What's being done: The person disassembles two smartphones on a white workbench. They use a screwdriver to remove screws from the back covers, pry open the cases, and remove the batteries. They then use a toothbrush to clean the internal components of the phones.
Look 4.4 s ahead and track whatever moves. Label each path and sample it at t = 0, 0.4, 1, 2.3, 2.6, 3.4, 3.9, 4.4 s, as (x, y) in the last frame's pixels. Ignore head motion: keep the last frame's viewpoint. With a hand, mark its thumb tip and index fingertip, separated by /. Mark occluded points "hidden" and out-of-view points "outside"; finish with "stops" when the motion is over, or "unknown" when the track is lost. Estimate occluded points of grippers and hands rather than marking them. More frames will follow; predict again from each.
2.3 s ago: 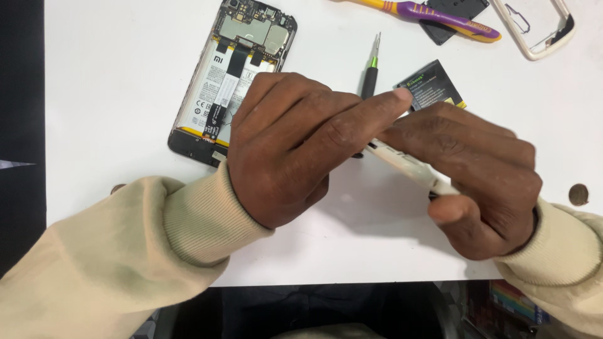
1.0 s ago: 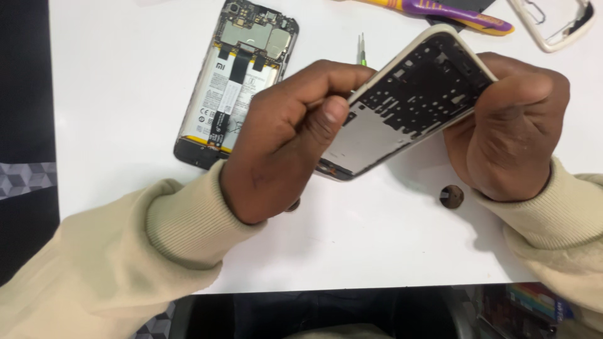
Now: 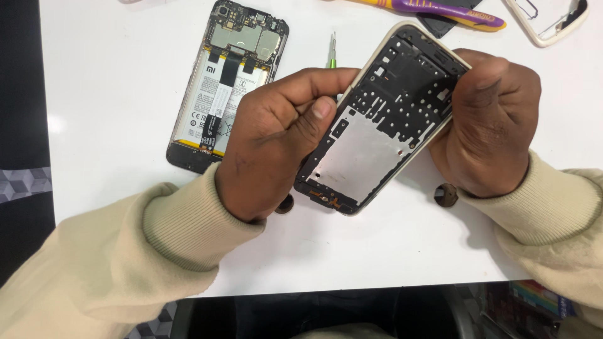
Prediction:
white phone housing frame: (382, 119) (390, 102) (413, 84) (410, 61) (415, 61) (405, 78) (412, 77) (382, 64)
black phone chassis: (382, 121) (390, 105) (413, 86) (410, 67) (419, 68) (418, 96) (423, 108) (523, 89)
left hand: (331, 102)/(365, 87) (328, 91)/(363, 83) (335, 130)/(364, 119) (309, 110)/(349, 117) (313, 117)/(361, 98) (374, 174)/(383, 139) (367, 162)/(380, 135) (343, 124)/(358, 111)
right hand: (490, 78)/(424, 111) (497, 66)/(439, 108) (559, 54)/(459, 64) (524, 23)/(438, 36) (479, 66)/(519, 7) (388, 159)/(397, 123) (398, 165)/(442, 124) (452, 171)/(548, 74)

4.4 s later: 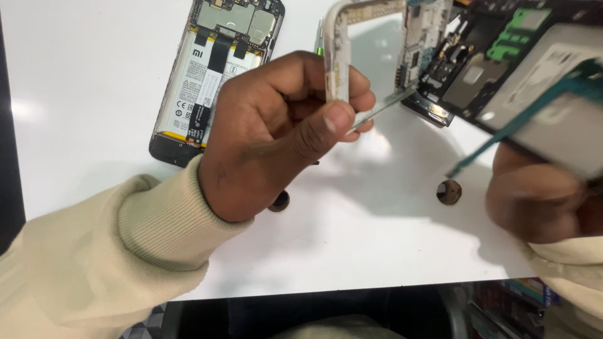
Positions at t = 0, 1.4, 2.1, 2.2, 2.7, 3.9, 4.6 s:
white phone housing frame: (382, 52) (317, 25) (309, 38) (309, 38) (307, 41) (313, 41) outside
black phone chassis: (528, 80) (355, 147) (346, 153) (346, 153) (357, 146) (357, 117) (357, 117)
blue phone motherboard: (422, 42) hidden hidden hidden hidden hidden outside
left hand: (339, 117)/(354, 103) (301, 64)/(297, 34) (290, 81)/(293, 44) (290, 81)/(294, 45) (292, 85)/(295, 47) (302, 81)/(295, 52) (311, 82)/(281, 27)
right hand: (450, 166)/(555, 64) (373, 192)/(361, 173) (381, 179)/(379, 167) (395, 178)/(391, 163) (439, 158)/(406, 129) (408, 184)/(385, 137) (393, 145)/(402, 83)

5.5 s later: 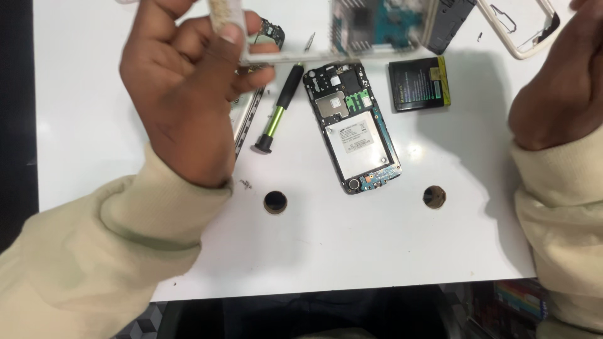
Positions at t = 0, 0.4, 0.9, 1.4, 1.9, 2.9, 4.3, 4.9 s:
white phone housing frame: (320, 24) (297, 14) (300, 49) (326, 138) (321, 127) (331, 134) (335, 136) (293, 95)
black phone chassis: (352, 126) (350, 123) (408, 89) (369, 80) stops
blue phone motherboard: (375, 25) (348, 10) (334, 67) (324, 177) (317, 170) (319, 180) (346, 180) (389, 129)
yellow and purple toothbrush: (390, 151) (369, 193) (417, 130) (395, 141) (393, 138) (340, 224) (341, 218) (485, 131)
left hand: (233, 27)/outside (217, 9)/outside (190, 15)/outside (294, 69)/(321, 47) (284, 62)/(308, 37) (282, 86)/(314, 46) (278, 92)/(315, 57) (209, 39)/(227, 47)
right hand: (509, 66)/(508, 39) (399, 196)/(378, 142) (452, 114)/(450, 81) (416, 150)/(456, 97) (429, 133)/(439, 99) (339, 194)/(339, 147) (371, 178)/(381, 162) (422, 130)/(439, 109)

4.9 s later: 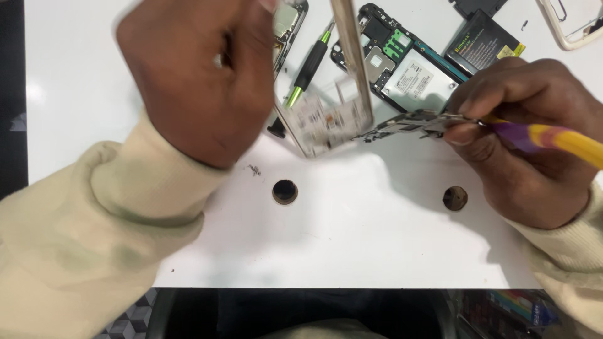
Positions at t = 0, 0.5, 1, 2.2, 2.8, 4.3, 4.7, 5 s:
white phone housing frame: (316, 80) (266, 9) hidden outside stops
blue phone motherboard: (415, 124) (389, 135) (379, 130) (373, 126) (373, 110) (367, 135) (368, 134) (364, 141)
yellow and purple toothbrush: (537, 137) (461, 152) (423, 136) (449, 93) (434, 96) (445, 75) (444, 76) (442, 80)
left hand: (232, 10)/(252, 20) outside unknown
right hand: (451, 129)/(474, 107) (448, 139)/(446, 125) (417, 139)/(435, 124) (460, 128)/(460, 106) (449, 121)/(464, 107) (459, 107)/(470, 87) (457, 105)/(475, 86) (453, 105)/(474, 87)

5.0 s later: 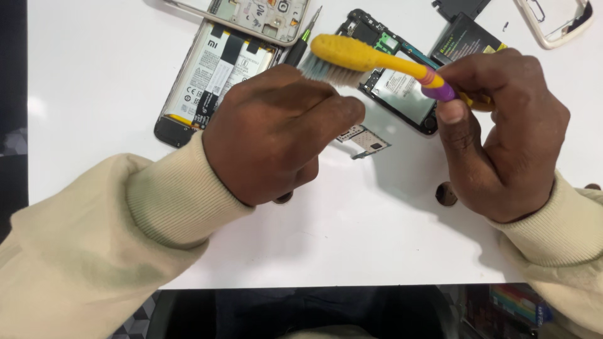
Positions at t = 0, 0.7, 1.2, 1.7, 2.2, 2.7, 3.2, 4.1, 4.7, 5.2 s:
blue phone motherboard: (356, 138) (324, 37) (338, 36) (348, 59) (341, 72) (344, 73) (349, 81) (328, 79) (350, 77) (340, 89)
yellow and purple toothbrush: (429, 78) (408, 63) (404, 67) (393, 82) (401, 111) (405, 112) (404, 113) (407, 113) (403, 114) (400, 117)
left hand: (327, 126)/(354, 109) (299, 39)/outside (315, 79)/outside (338, 101)/(336, 20) (353, 120)/(332, 43) (352, 114)/(342, 40) (356, 112)/(340, 68) (353, 120)/(308, 82) (355, 117)/(345, 60) (357, 122)/(328, 75)
right hand: (440, 101)/(459, 84) (447, 68)/(439, 50) (456, 66)/(426, 49) (431, 79)/(423, 54) (403, 113)/(402, 92) (422, 105)/(409, 91) (417, 106)/(407, 94) (409, 111)/(408, 93) (405, 114)/(407, 98) (417, 113)/(406, 99)

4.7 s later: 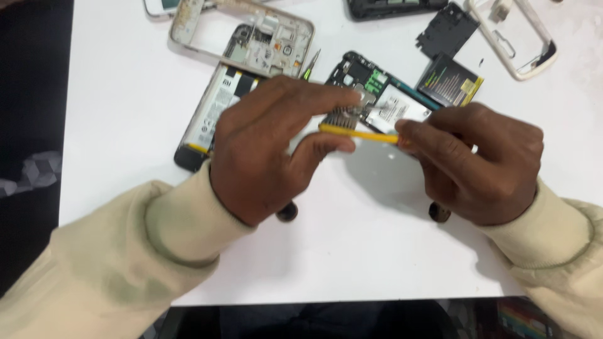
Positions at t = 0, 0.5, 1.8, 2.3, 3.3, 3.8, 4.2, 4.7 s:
blue phone motherboard: (351, 111) (343, 121) (334, 122) (344, 115) (350, 115) (354, 106) (346, 111) (341, 118)
yellow and purple toothbrush: (399, 139) (396, 142) (390, 144) (391, 142) (396, 139) (399, 130) (401, 124) (398, 129)
left hand: (356, 144)/(346, 98) (358, 148)/(331, 110) (351, 149)/(330, 118) (351, 153)/(336, 105) (310, 114)/(339, 98) (318, 117)/(349, 84) (328, 124)/(349, 69) (326, 128)/(351, 72)
right hand: (401, 139)/(401, 126) (411, 138)/(400, 126) (394, 148)/(397, 130) (396, 145)/(395, 124) (408, 139)/(401, 113) (417, 139)/(397, 108) (425, 142)/(401, 110) (424, 146)/(399, 113)

